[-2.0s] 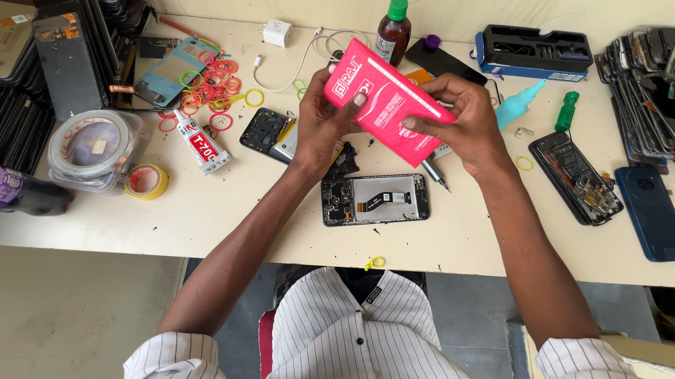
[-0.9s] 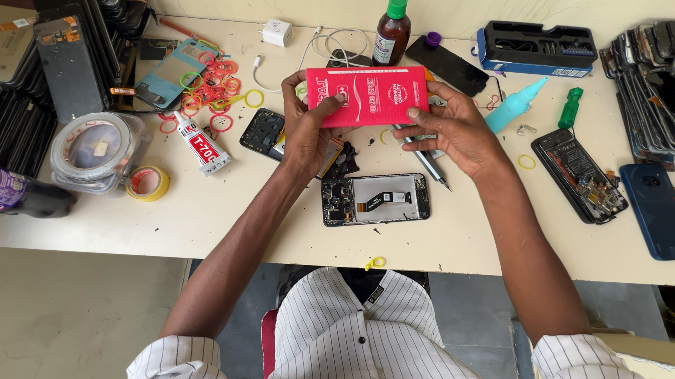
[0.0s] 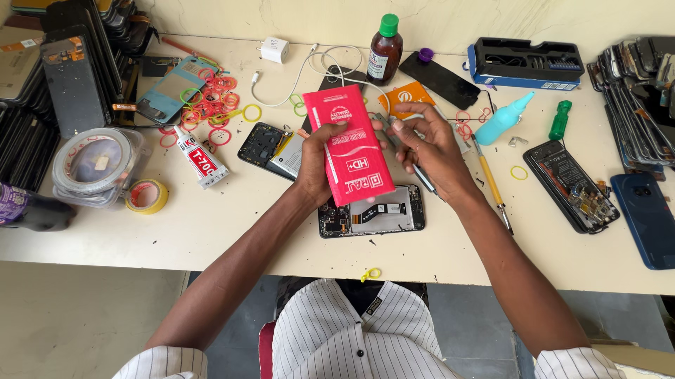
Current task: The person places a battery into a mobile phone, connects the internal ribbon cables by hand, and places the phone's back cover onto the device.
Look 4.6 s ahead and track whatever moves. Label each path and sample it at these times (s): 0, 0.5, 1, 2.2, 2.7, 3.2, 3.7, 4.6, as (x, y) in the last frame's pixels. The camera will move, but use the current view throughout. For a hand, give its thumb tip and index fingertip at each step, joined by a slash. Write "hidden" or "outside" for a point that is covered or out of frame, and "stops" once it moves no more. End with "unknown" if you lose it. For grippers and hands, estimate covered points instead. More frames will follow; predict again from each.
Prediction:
red screen packaging sleeve: (349, 144) (313, 125) (282, 112) (267, 113) (274, 113) (291, 119) (320, 127) (358, 119)
pink-backed replacement screen: hidden hidden (358, 147) (369, 138) (373, 127) (365, 138) hidden hidden
left hand: (344, 120)/(373, 118) (314, 113)/(325, 97) (263, 102)/(266, 78) (239, 93)/(264, 83) (246, 96)/(267, 80) (273, 99)/(290, 87) (309, 106)/(328, 91) (260, 94)/(346, 81)
right hand: (396, 126)/(395, 113) (360, 172)/(354, 145) (375, 162)/(368, 141) (411, 126)/(399, 131) (413, 124)/(402, 125) (386, 146)/(377, 136) (370, 164)/(375, 158) (405, 129)/(404, 108)

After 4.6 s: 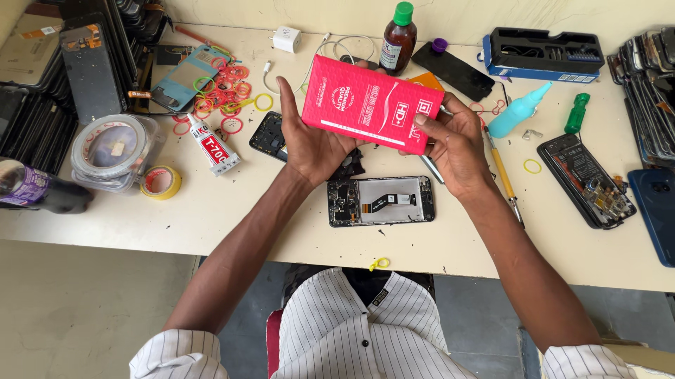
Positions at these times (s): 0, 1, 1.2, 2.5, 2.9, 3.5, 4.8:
red screen packaging sleeve: (372, 104) (348, 97) (325, 90) stops
orange and white Dialax sleeve: (430, 88) (430, 88) (433, 107) (463, 74) (416, 85) (366, 88) (368, 105)
left hand: (274, 78)/(361, 65) (342, 98)/(336, 57) (321, 86)/(301, 51) (383, 123)/(384, 108) (388, 127)/(387, 104) (366, 110)/(355, 87) (286, 96)/(351, 58)
right hand: (419, 116)/(419, 94) (433, 99)/(435, 87) (429, 131)/(444, 113) (460, 94)/(466, 71) (419, 120)/(426, 90) (427, 114)/(426, 114) (407, 129)/(405, 115)

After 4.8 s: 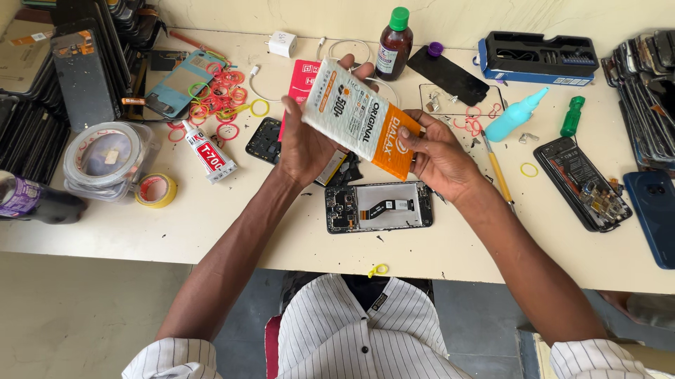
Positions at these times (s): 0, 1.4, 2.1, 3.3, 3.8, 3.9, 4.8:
orange and white Dialax sleeve: (362, 119) (287, 87) (363, 138) (334, 93) (378, 149) (368, 142) (347, 107)
black replacement screen with teal backing: hidden (387, 132) (402, 126) (467, 84) (413, 135) (403, 140) (382, 126)
left hand: (280, 101)/(346, 62) (259, 72)/(304, 64) (376, 138)/(377, 114) (338, 104)/(328, 69) (364, 103)/(391, 119) (359, 99)/(379, 102) (361, 116)/(357, 98)
right hand: (403, 133)/(401, 119) (426, 125)/(421, 115) (422, 122)/(418, 113) (464, 100)/(467, 91) (409, 150)/(416, 138) (402, 158)/(407, 149) (377, 165)/(379, 110)

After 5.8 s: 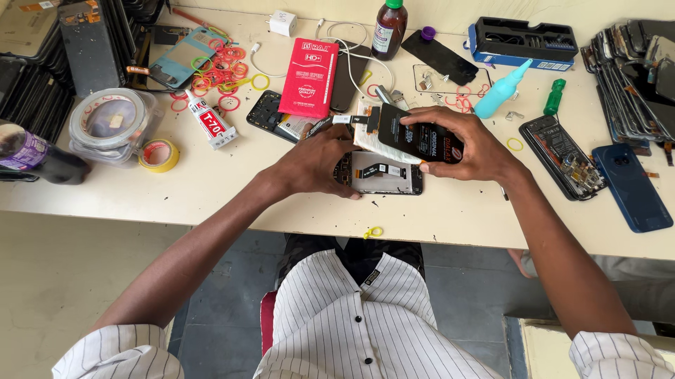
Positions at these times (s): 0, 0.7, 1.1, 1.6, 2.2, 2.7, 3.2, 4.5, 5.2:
red screen packaging sleeve: (309, 78) (309, 78) (309, 78) (309, 78) (309, 78) (307, 68) (297, 60) (296, 55) (296, 55)
orange and white Dialax sleeve: (380, 139) (399, 169) (396, 169) (405, 164) (418, 159) (412, 159) stops
black replacement screen with teal backing: (420, 137) (428, 159) (420, 158) (428, 157) (429, 151) (429, 157) (442, 157) stops
phone battery with yellow edges: (294, 126) (294, 126) (294, 126) (294, 126) (294, 126) (294, 126) (294, 126) (291, 91) (297, 111)
opened phone chassis: (374, 173) (370, 165) (365, 164) (370, 157) (363, 152) (360, 156) stops
left hand: (356, 203)/(363, 151) (332, 192)/(342, 141) (324, 191)/(336, 144) (337, 191)/(346, 140) (331, 170)/(346, 123) (313, 110)/(286, 71) (283, 106)/(273, 93) (277, 88)/(270, 88) (278, 107)/(281, 96)
right hand: (425, 171)/(406, 123) (437, 191)/(414, 151) (437, 188)/(411, 151) (446, 189)/(414, 151) (433, 194)/(412, 141) (382, 132)/(381, 123) (352, 124)/(354, 114) (316, 88)/(318, 92) (325, 86)/(316, 103)

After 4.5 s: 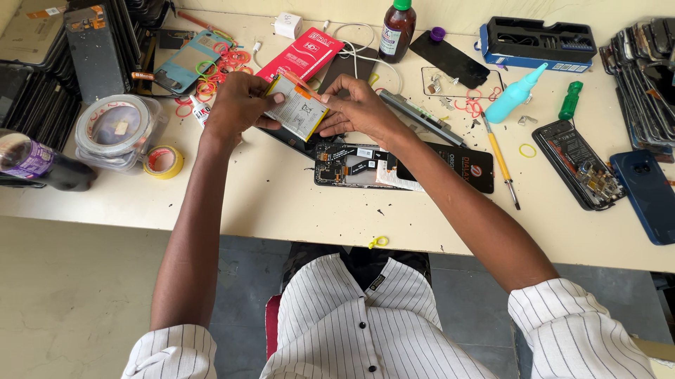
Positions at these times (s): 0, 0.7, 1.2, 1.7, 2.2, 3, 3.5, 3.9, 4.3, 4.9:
phone battery with yellow edges: (296, 107) (303, 132) (321, 129) (366, 146) (326, 134) (354, 126) (439, 111) (451, 100) (450, 100) (433, 143)
opened phone chassis: (365, 165) (365, 165) (365, 165) (365, 165) (365, 165) (365, 165) (377, 176) stops
left hand: (283, 96)/(277, 96) (285, 117)/(287, 106) (308, 123)/(310, 113) (355, 138)/(357, 116) (316, 121)/(314, 105) (340, 109)/(343, 93) (386, 198)/(405, 139) (403, 175)/(423, 129) (407, 179)/(398, 136) (387, 201)/(394, 143)
right hand: (323, 96)/(325, 101) (332, 95)/(323, 112) (337, 129)/(331, 120) (379, 136)/(369, 136) (361, 121)/(355, 118) (355, 144)/(351, 125) (451, 104)/(434, 98) (482, 88)/(449, 83) (483, 83)/(444, 76) (413, 188)/(428, 128)

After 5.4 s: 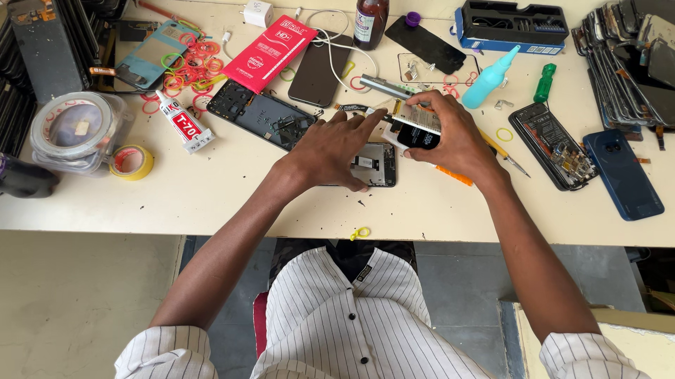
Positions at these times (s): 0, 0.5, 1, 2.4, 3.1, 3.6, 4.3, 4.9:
phone battery with yellow edges: (419, 117) (381, 132) (364, 143) (376, 136) (363, 163) stops
left hand: (359, 197)/(380, 107) (357, 127)/(356, 109) (340, 135)/(345, 114) (358, 163)/(369, 147) (324, 161)/(337, 138) (328, 151)/(337, 133) (331, 149)/(338, 132) (332, 149)/(341, 128)
right hand: (406, 159)/(412, 106) (366, 167)/(368, 110) (371, 180)/(362, 122) (381, 172)/(375, 121) (377, 187)/(353, 148) (372, 188)/(360, 150) stops

